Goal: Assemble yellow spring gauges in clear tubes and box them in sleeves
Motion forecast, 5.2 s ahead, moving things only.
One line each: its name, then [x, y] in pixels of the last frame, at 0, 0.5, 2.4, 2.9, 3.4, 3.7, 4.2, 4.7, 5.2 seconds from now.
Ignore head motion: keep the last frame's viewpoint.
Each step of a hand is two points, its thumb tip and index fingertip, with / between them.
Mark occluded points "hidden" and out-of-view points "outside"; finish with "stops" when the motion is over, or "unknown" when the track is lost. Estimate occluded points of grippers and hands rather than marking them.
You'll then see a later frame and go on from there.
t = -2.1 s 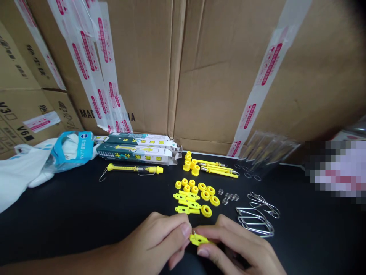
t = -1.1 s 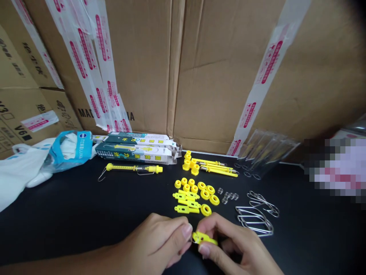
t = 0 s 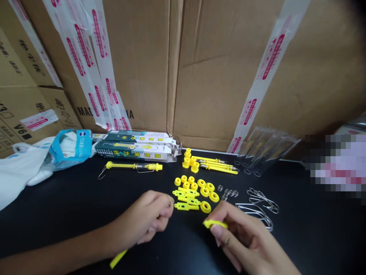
flat yellow slotted connector: [216, 225] [221, 202] hidden [192, 213] stops
yellow rod with metal spring: [127, 251] [150, 224] [164, 224] [181, 216] [204, 190] [227, 164] [260, 168] [227, 176] [220, 178]
yellow spring gauge in clear tube: [133, 166] [133, 166] [133, 166] [133, 166] [133, 166] [133, 166] [133, 166] [132, 165] [142, 168]
small yellow round nut: [160, 167] [160, 167] [160, 167] [160, 167] [160, 167] [160, 167] [160, 167] [160, 166] [168, 173]
yellow flanged end cap: [153, 167] [153, 167] [153, 167] [153, 167] [153, 167] [153, 167] [153, 167] [156, 166] [163, 172]
left hand: [176, 204]/[164, 217] [173, 189]/[172, 214] [172, 180]/[167, 196] [172, 181]/[168, 194] [177, 189]/[176, 189] [172, 185]/[170, 190] [155, 174]/[155, 167] [153, 171]/[157, 164] [157, 179]/[166, 171]
right hand: [204, 217]/[207, 235] [222, 208]/[216, 197] unknown

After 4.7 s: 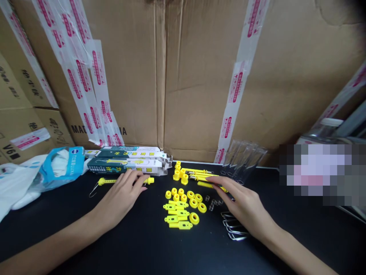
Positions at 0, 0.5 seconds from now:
yellow spring gauge in clear tube: [126, 181] [135, 184]
small yellow round nut: [152, 180] [159, 187]
yellow flanged end cap: [148, 180] [155, 187]
left hand: [145, 185]/[150, 178] [149, 193]/[158, 184]
right hand: [218, 187]/[208, 180] [234, 194]/[213, 191]

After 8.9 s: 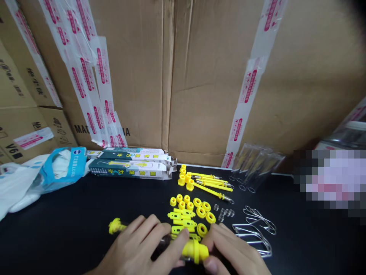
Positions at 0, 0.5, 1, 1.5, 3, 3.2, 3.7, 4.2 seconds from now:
yellow spring gauge in clear tube: [157, 239] [156, 240] [153, 242] [155, 238] [157, 245] [154, 249] [154, 247] [151, 246]
small yellow round nut: hidden hidden [201, 247] [202, 246] [205, 253] [204, 256] [203, 254] [201, 250]
metal wire loop handle: [185, 259] [183, 257] [183, 255] [184, 251] [183, 254] [183, 257] [183, 257] [181, 252]
yellow flanged end cap: [192, 250] [190, 248] [189, 246] [188, 242] [190, 248] [190, 253] [189, 252] [187, 250]
left hand: [182, 251]/[185, 231] [183, 254]/[184, 232] [184, 256]/[183, 234] [182, 252]/[184, 232] [182, 258]/[183, 235] [182, 260]/[183, 238] [182, 258]/[181, 240] [177, 254]/[178, 242]

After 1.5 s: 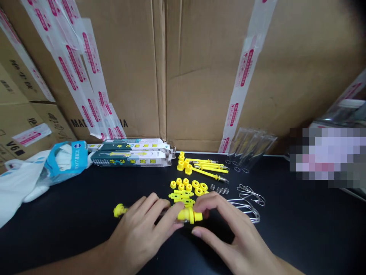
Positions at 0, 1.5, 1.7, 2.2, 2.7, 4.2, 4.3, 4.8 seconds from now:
yellow spring gauge in clear tube: [157, 213] [159, 218] [158, 221] [157, 220] [155, 220] [151, 219] stops
small yellow round nut: [198, 216] [201, 220] [200, 223] [199, 222] [198, 220] [195, 183] [194, 181] [188, 180]
yellow flanged end cap: [186, 215] [188, 219] [188, 222] [187, 222] [186, 221] stops
left hand: [181, 222]/[183, 207] [181, 226]/[182, 210] [182, 227]/[182, 212] [182, 226]/[180, 214] [177, 224]/[178, 216] stops
right hand: [197, 224]/[198, 217] [198, 240]/[199, 223] [201, 229]/[198, 226] [195, 229]/[195, 224] [196, 223]/[194, 224] [202, 186]/[192, 174] [199, 183]/[187, 173] [195, 179]/[181, 176]

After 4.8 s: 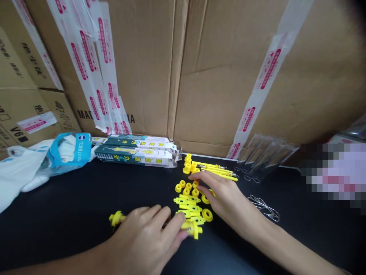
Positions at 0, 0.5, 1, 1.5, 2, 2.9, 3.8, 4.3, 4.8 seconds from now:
yellow spring gauge in clear tube: [156, 225] [156, 221] [165, 216] [165, 224] [165, 225] [164, 227] [166, 216] [159, 218] [154, 225]
metal wire loop handle: [186, 229] [187, 228] [194, 228] [201, 236] [206, 224] [213, 226] [221, 224] [217, 236] [213, 247]
yellow flanged end cap: [191, 229] [191, 223] [198, 219] [202, 225] [202, 212] [203, 219] [206, 231] [201, 235] [197, 243]
left hand: [184, 230]/[182, 225] [184, 227]/[183, 215] [182, 224]/[189, 209] [186, 228]/[190, 213] [184, 231]/[188, 209] [182, 230]/[184, 213] [173, 218]/[188, 216] [184, 231]/[181, 215] [179, 236]/[183, 225]
right hand: [203, 184]/[189, 180] [201, 222]/[193, 208] [208, 230]/[205, 216] [200, 239]/[197, 218] [199, 223]/[204, 238] [214, 239]/[206, 243] [218, 236]/[208, 217] unknown

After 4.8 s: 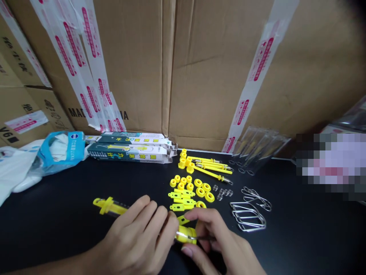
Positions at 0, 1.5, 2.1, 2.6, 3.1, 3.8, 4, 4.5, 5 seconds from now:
yellow spring gauge in clear tube: [146, 220] [138, 234] [140, 231] [142, 231] [148, 230] [142, 225] stops
metal wire loop handle: [204, 238] [207, 232] [248, 209] stops
yellow flanged end cap: [188, 235] [183, 239] [184, 242] [185, 242] [194, 241] [213, 226] [212, 223] [233, 212] [253, 202]
small metal coil spring: hidden hidden hidden hidden hidden [205, 232] [210, 234] [216, 235] [224, 197]
left hand: [169, 229]/[175, 218] [178, 237]/[167, 218] [177, 241]/[164, 221] [181, 240]/[166, 218] [181, 237]/[159, 229] [176, 228]/[157, 228] [177, 228]/[156, 229] [176, 226]/[156, 230] [178, 229]/[157, 231]
right hand: [191, 246]/[181, 223] [181, 243]/[202, 227] [246, 203]/[240, 207] [210, 237]/[206, 217] [198, 244]/[194, 238] [207, 221]/[195, 221] [209, 219]/[198, 220] [216, 231]/[210, 227] [232, 189]/[225, 194]

